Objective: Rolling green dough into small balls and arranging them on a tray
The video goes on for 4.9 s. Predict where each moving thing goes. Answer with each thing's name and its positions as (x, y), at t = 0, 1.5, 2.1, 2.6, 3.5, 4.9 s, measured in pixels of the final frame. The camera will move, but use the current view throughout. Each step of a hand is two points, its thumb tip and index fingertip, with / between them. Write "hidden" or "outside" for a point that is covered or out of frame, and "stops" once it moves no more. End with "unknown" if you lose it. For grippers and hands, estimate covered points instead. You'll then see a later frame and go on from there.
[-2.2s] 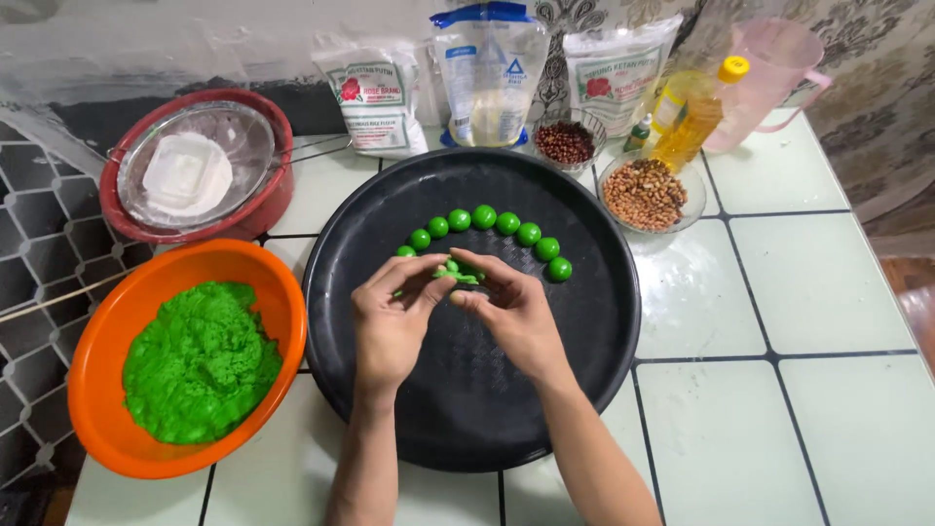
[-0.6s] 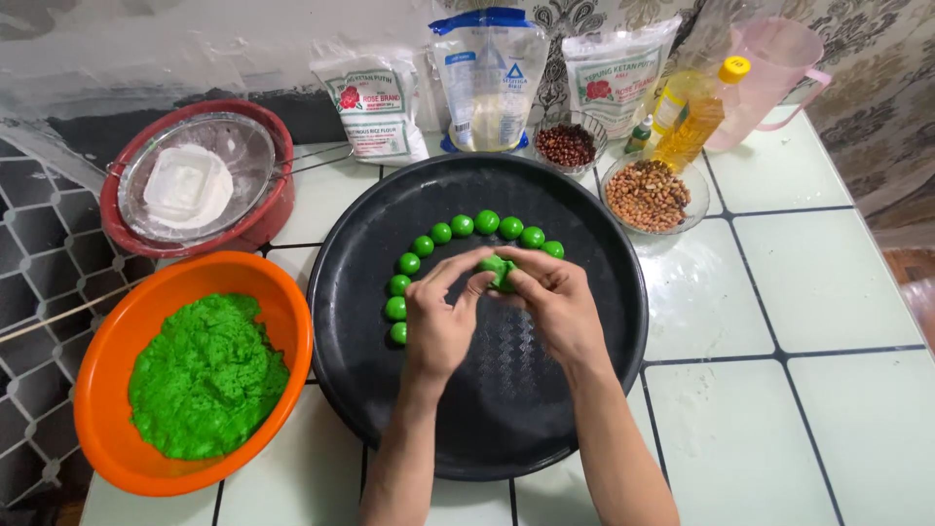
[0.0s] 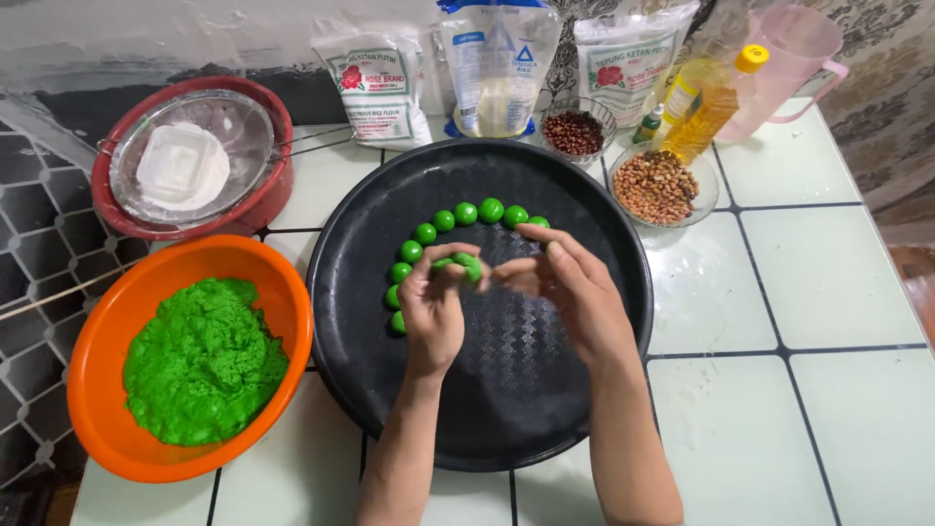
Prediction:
small lump of green dough: (463, 266) (492, 262) (537, 246) (514, 260) (497, 273) (477, 243)
left hand: (457, 262)/(474, 249) (398, 312)/(467, 205) (343, 254)/(419, 196) (338, 250)/(422, 191) (506, 268)/(500, 222) (469, 245)/(464, 219)
right hand: (552, 248)/(515, 223) (485, 269)/(483, 223) (538, 250)/(525, 221) (521, 251)/(515, 223) (510, 274)/(523, 212) (503, 277)/(521, 198)

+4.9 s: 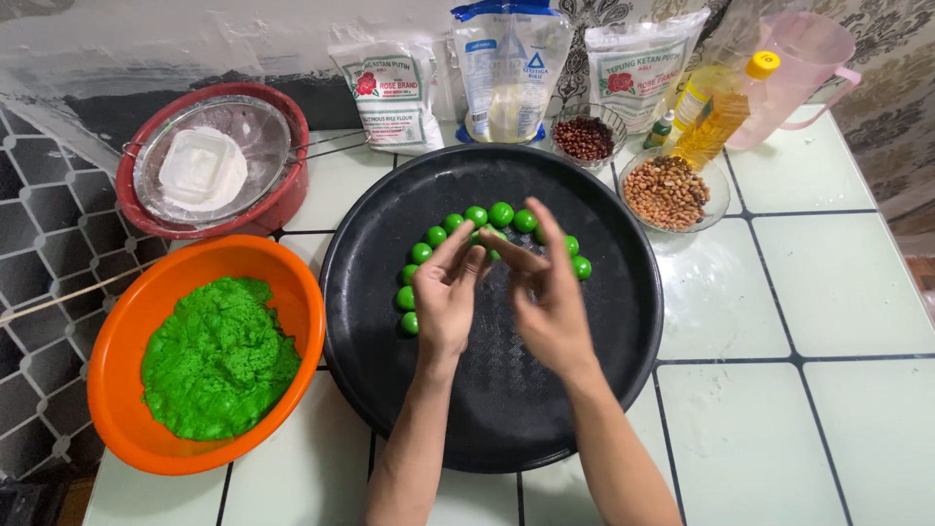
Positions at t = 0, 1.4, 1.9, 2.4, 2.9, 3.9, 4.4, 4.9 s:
small lump of green dough: (486, 245) (512, 253) (509, 248) (457, 254) (502, 274) (507, 274) (455, 245) (492, 261)
left hand: (478, 247)/(474, 223) (476, 269)/(507, 221) (499, 263)/(499, 218) (434, 246)/(469, 221) (499, 272)/(509, 254) (506, 271)/(512, 251) (441, 241)/(460, 220) (487, 252)/(496, 238)
right hand: (512, 279)/(530, 201) (493, 265)/(521, 195) (547, 244)/(551, 195) (511, 263)/(511, 217) (505, 280)/(516, 219) (498, 278)/(504, 218) (512, 257)/(507, 207) (508, 270)/(524, 211)

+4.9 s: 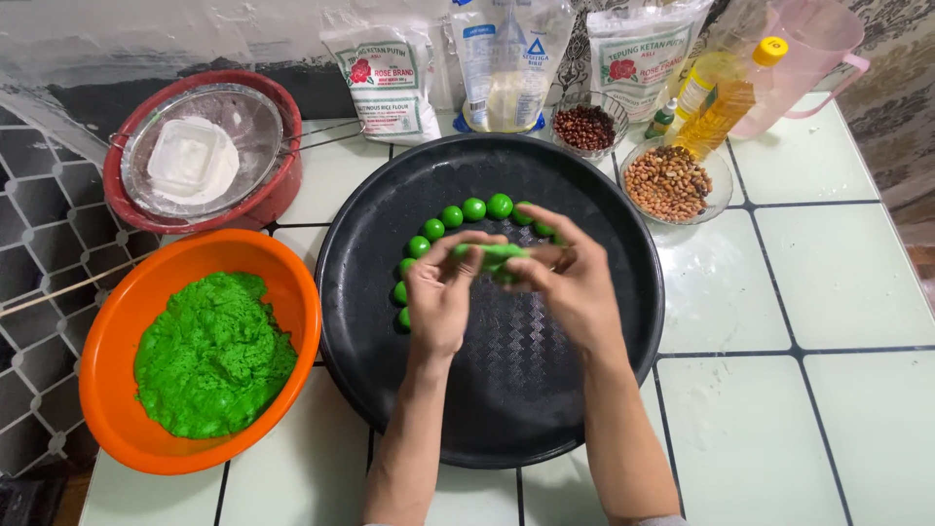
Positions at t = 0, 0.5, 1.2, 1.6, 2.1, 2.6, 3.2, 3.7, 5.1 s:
small lump of green dough: (492, 257) (455, 243) (499, 246) (450, 239) (500, 270) (451, 247) (493, 249) (500, 249) (504, 249)
left hand: (487, 248)/(496, 234) (448, 238)/(463, 216) (461, 243)/(485, 222) (447, 236)/(459, 217) (504, 265)/(509, 247) (445, 241)/(445, 216) (516, 268)/(487, 211) (508, 269)/(500, 216) (505, 264)/(505, 217)
right hand: (509, 266)/(524, 205) (504, 264)/(497, 218) (530, 248)/(546, 199) (518, 265)/(514, 209) (497, 280)/(513, 212) (529, 260)/(503, 202) (511, 275)/(529, 199) (503, 257)/(520, 195) (507, 261)/(525, 201)

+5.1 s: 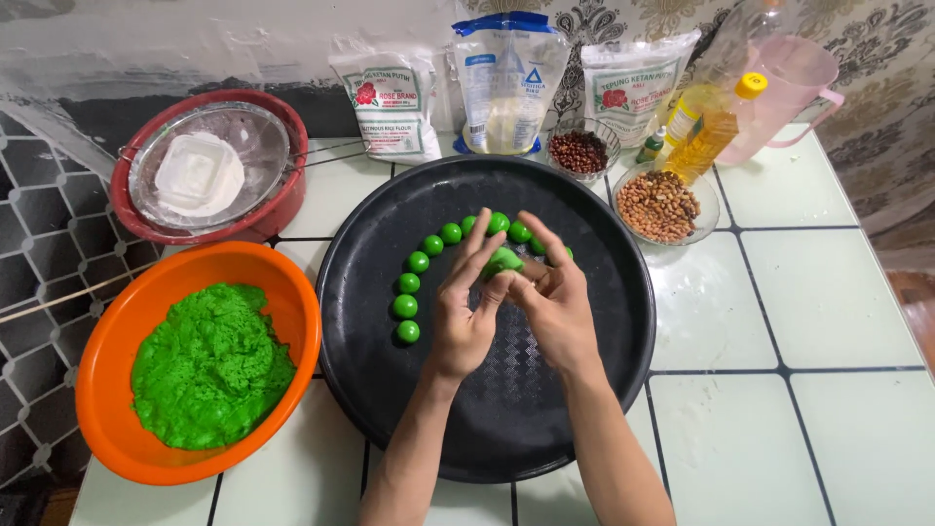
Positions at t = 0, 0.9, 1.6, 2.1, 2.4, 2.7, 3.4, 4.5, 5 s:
small lump of green dough: (503, 263) (495, 270) (493, 241) (504, 265) (503, 286) (488, 248) (498, 291) (494, 278) (470, 242)
left hand: (504, 277)/(505, 232) (469, 270)/(485, 218) (510, 294)/(482, 222) (483, 288)/(502, 238) (503, 280)/(509, 268) (474, 263)/(479, 228) (521, 303)/(524, 264) (506, 285)/(489, 233) (460, 253)/(460, 227)
right hand: (505, 274)/(523, 218) (498, 279)/(516, 218) (549, 263)/(536, 212) (492, 287)/(520, 210) (505, 297)/(513, 218) (514, 293)/(499, 227) (498, 280)/(507, 227) (498, 290)/(514, 231) (499, 284)/(491, 221)

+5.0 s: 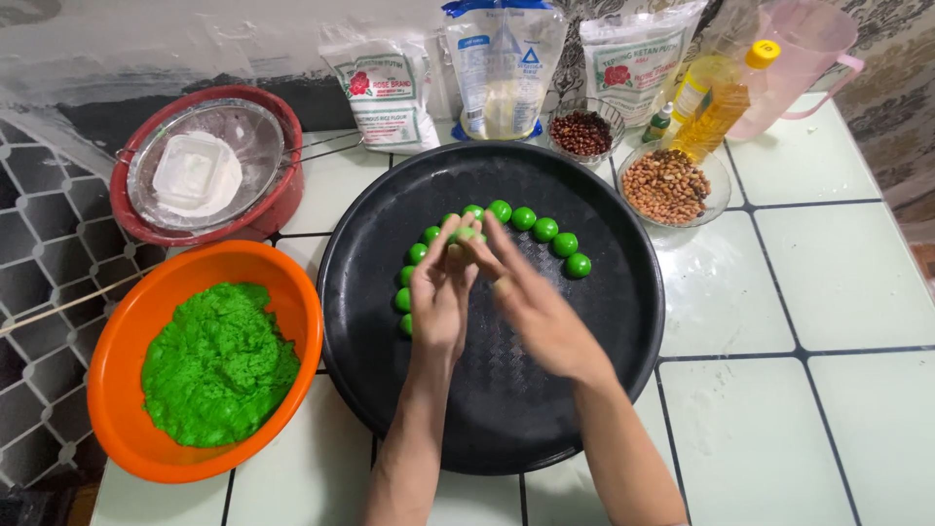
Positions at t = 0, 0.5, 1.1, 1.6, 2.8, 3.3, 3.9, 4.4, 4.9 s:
small lump of green dough: (465, 235) (488, 264) (441, 246) (497, 270) (500, 254) (475, 256) (483, 235) (444, 252) (484, 269)
left hand: (455, 247)/(455, 219) (491, 271)/(492, 228) (434, 247)/(441, 222) (500, 272)/(494, 241) (471, 256)/(481, 233) (460, 253)/(477, 220) (461, 252)/(465, 209) (446, 251)/(469, 231) (465, 251)/(481, 237)
right hand: (493, 278)/(483, 213) (495, 273)/(512, 211) (514, 265)/(488, 218) (501, 278)/(521, 213) (519, 254)/(542, 195) (495, 264)/(505, 205) (519, 264)/(503, 206) (498, 262)/(503, 220) (493, 279)/(509, 223)

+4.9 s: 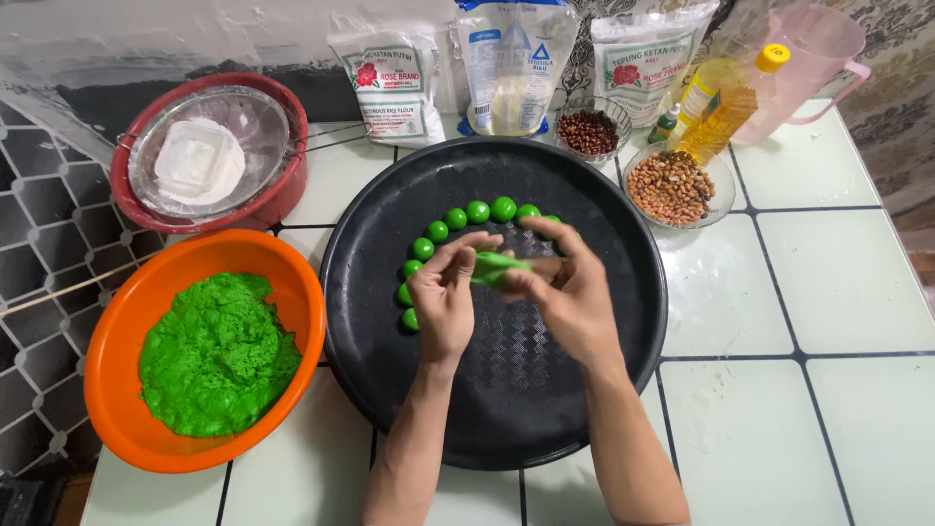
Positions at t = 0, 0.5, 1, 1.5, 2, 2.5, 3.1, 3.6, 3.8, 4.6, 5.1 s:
small lump of green dough: (495, 267) (447, 238) (515, 259) (501, 234) (486, 258) (510, 282) (459, 248) (506, 251) (500, 256) (455, 237) (534, 238)
left hand: (477, 249)/(493, 235) (455, 244)/(444, 213) (502, 279)/(503, 214) (470, 248)/(484, 217) (461, 252)/(478, 230) (513, 267)/(517, 253) (444, 246)/(457, 216) (473, 319)/(445, 206) (471, 293)/(453, 213) (461, 246)/(459, 214) (449, 317)/(435, 215)
right hand: (504, 277)/(521, 222) (503, 293)/(497, 221) (507, 273)/(533, 206) (543, 244)/(556, 199) (487, 279)/(509, 212) (506, 285)/(512, 214) (509, 264)/(511, 209) (518, 254)/(517, 227) (509, 277)/(507, 213) (522, 265)/(501, 211) (539, 251)/(561, 197)

